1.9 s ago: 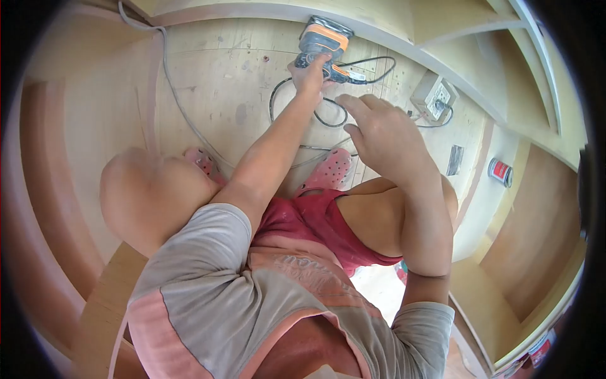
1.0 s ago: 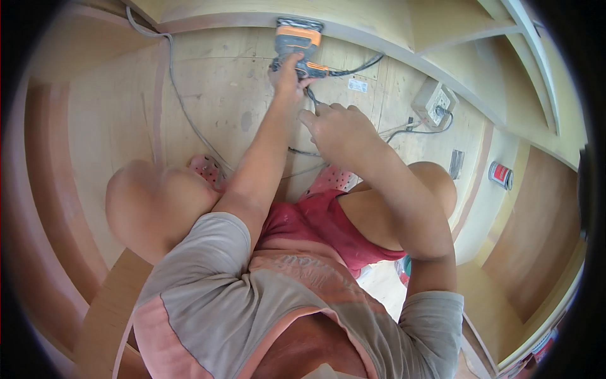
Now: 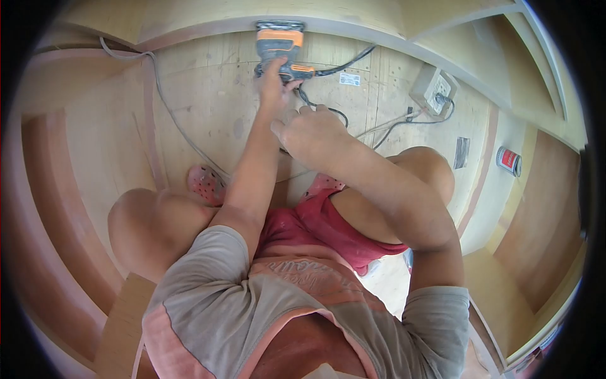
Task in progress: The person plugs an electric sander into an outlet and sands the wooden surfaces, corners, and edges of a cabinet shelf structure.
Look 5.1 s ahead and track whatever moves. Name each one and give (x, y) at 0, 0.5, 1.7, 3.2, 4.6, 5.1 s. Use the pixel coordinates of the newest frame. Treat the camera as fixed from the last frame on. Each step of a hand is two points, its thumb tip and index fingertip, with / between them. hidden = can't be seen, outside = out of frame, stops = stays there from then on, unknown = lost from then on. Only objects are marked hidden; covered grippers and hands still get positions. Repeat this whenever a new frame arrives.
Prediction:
orange and gray electric sander: (279, 47) (304, 50) (281, 45) (229, 49) (268, 43) (211, 45)
left hand: (285, 57)/(284, 57) (313, 62)/(299, 63) (258, 56)/(280, 51) (233, 55)/(236, 57) (272, 53)/(270, 56) (203, 51)/(210, 53)
right hand: (296, 139)/(290, 130) (301, 137)/(294, 129) (296, 140)/(291, 133) (281, 141)/(273, 130) (296, 139)/(285, 129) (279, 150)/(268, 138)

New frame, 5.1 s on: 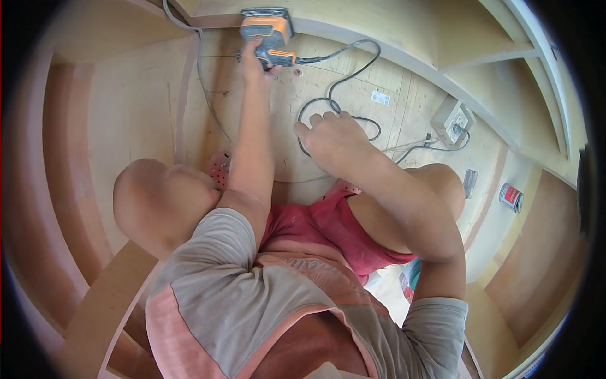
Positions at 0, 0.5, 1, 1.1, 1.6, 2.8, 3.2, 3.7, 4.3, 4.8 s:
orange and gray electric sander: (267, 36) (306, 41) (245, 35) (250, 36) (301, 44) (302, 41) (259, 37) (326, 46) (306, 44) (279, 43)
black sander power cord: (375, 57) (375, 57) (375, 57) (375, 57) (356, 57) (372, 54) (255, 50) (313, 122) (311, 144) (288, 63)
left hand: (260, 39)/(263, 44) (308, 50)/(294, 58) (240, 37)/(238, 44) (242, 39)/(243, 44) (295, 50)/(293, 59) (302, 45)/(307, 49) (253, 40)/(265, 42) (314, 51)/(328, 54) (292, 50)/(307, 51) (273, 45)/(278, 48)
right hand: (319, 144)/(310, 131) (320, 130)/(311, 110) (321, 121)/(311, 100) (321, 122)/(312, 101) (324, 87)/(324, 69) (320, 68)/(324, 56) (287, 71)/(284, 54) (330, 76)/(324, 60) (305, 83)/(295, 65) (310, 91)/(298, 73)

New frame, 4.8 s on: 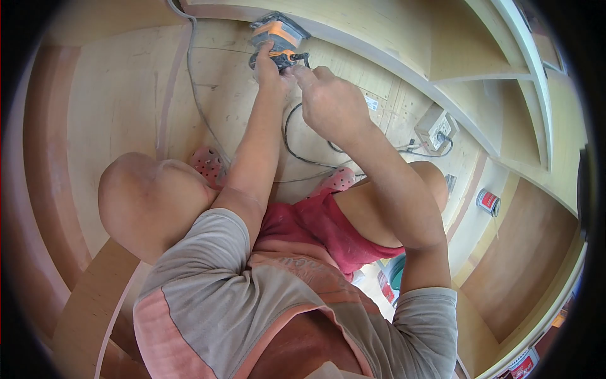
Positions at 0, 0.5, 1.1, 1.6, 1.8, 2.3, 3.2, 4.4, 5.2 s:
orange and gray electric sander: (277, 40) (306, 46) (297, 41) (288, 38) (313, 42) (263, 30) (252, 30) (298, 41) (262, 33)
black sander power cord: (307, 64) (340, 70) (314, 69) (302, 82) (311, 76) (279, 74) (275, 73) (318, 66) (268, 91)
left hand: (271, 41)/(275, 45) (307, 52)/(292, 68) (289, 40)/(299, 49) (280, 37)/(290, 45) (314, 48)/(297, 66) (265, 33)/(256, 43) (256, 34)/(236, 51) (307, 51)/(275, 63) (248, 35)/(263, 41)
right hand: (312, 93)/(301, 74) (320, 96)/(314, 80) (304, 99)/(304, 87) (294, 116)/(294, 104) (296, 109)/(298, 96) (279, 121)/(274, 112) (276, 117)/(268, 92) (295, 107)/(305, 91) (297, 70)/(297, 56)

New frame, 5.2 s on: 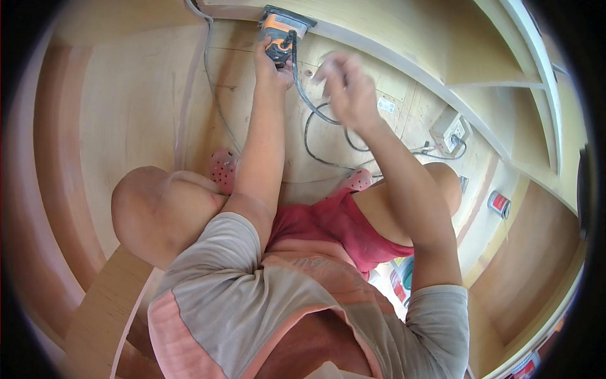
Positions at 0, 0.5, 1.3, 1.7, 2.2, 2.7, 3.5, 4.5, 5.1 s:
orange and gray electric sander: (282, 35) (310, 43) (336, 57) (316, 51) (320, 51) (317, 46) (391, 82) (369, 65) (262, 33)
black sander power cord: (307, 100) (307, 100) (338, 131) (319, 147) (305, 148) (308, 154) (402, 174) (372, 213) (177, 170)
left hand: (267, 37)/(283, 43) (294, 43)/(311, 46) (356, 141)/(337, 128) (337, 173)/(322, 143) (324, 178)/(309, 134) (321, 199)/(313, 145) (402, 199)/(392, 153) (371, 238)/(372, 181) (222, 192)/(216, 137)
right hand: (322, 77)/(322, 61) (326, 48)/(300, 50) (339, 56)/(325, 55) (316, 49)/(303, 49) (325, 51)/(312, 50) (322, 47)/(309, 44) (414, 102)/(395, 87) (389, 82)/(371, 62) (271, 34)/(260, 32)

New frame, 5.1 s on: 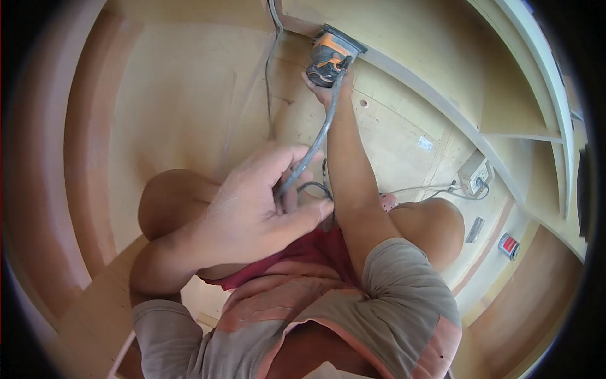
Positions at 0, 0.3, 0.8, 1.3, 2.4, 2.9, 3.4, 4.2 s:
orange and gray electric sander: (331, 55) (321, 51) (341, 61) (340, 65) (341, 70) (330, 49) (304, 44) (317, 49)
black sander power cord: (292, 178) (236, 24) (260, 33) (284, 16) (311, 18) (232, 43) (207, 57) (331, 54)
light gray extension cable: (267, 71) (267, 71) (276, 42) (248, 29) outside (230, 23) (208, 32) outside
left hand: (316, 208)/(314, 152) (257, 42)/(248, 34) (292, 14)/(280, 21) (269, 14)/(261, 22) outside (250, 53)/(234, 39) (226, 69)/(216, 47) unknown
right hand: (341, 58)/(329, 53) (329, 56)/(317, 50) (343, 65)/(332, 63) (337, 65)/(327, 65) (344, 71)/(330, 67) (332, 54)/(319, 53) (308, 48)/(296, 49) (332, 69)/(316, 64)

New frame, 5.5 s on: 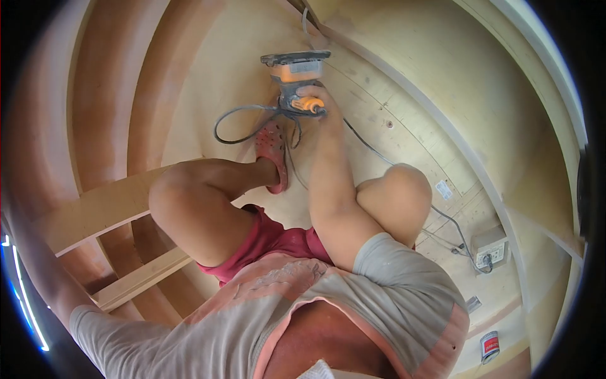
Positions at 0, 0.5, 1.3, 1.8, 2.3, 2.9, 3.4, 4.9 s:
orange and gray electric sander: (298, 81) (296, 76) (334, 91) (334, 82) (311, 61) (311, 44) (314, 43) (351, 73)
black sander power cord: (216, 128) (216, 128) (216, 128) (216, 128) (214, 60) (225, 57) (231, 60) (257, 63)
light gray extension cable: (305, 24) (305, 24) (310, 44) (297, 82) (213, 62) (238, 59) (247, 59) (271, 65)
right hand: (301, 88)/(295, 80) (293, 88)/(286, 83) (333, 102)/(329, 94) (319, 87)/(342, 82) (303, 64)/(307, 63) (307, 46)/(307, 44) (309, 46)/(311, 43) (346, 72)/(349, 66)

